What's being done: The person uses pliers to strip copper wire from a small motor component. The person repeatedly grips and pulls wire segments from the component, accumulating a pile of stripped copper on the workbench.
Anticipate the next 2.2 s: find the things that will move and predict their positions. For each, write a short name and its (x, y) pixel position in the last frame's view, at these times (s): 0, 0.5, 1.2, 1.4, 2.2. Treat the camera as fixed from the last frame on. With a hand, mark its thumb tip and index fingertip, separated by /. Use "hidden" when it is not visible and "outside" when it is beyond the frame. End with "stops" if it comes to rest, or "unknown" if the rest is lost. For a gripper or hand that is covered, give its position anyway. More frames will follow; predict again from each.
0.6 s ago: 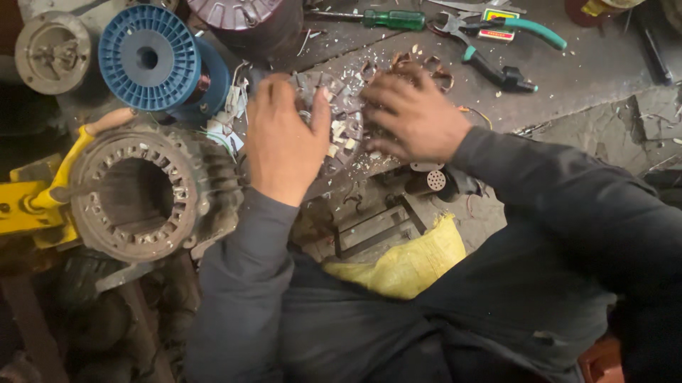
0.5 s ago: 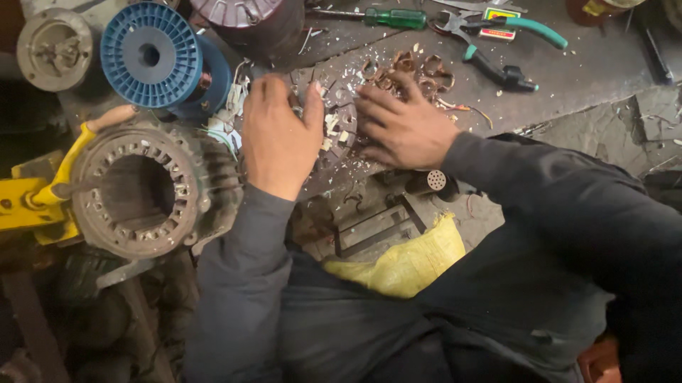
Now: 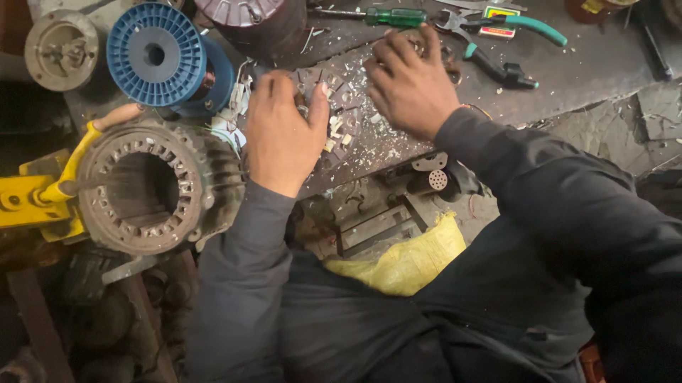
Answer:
pile of stripped copper wire coils: (422, 64) (447, 54) (437, 48) stops
round slotted motor stator with shaft: (317, 118) (318, 119) (371, 124) (369, 116) (365, 103)
left hand: (322, 91)/(294, 89) (309, 96)/(297, 96) (304, 92)/(306, 79) (271, 87)/(265, 79) (286, 82)/(277, 73)
right hand: (371, 90)/(376, 68) (391, 87)/(389, 71) (378, 104)/(390, 100) (362, 104)/(383, 96) (364, 93)/(379, 83)

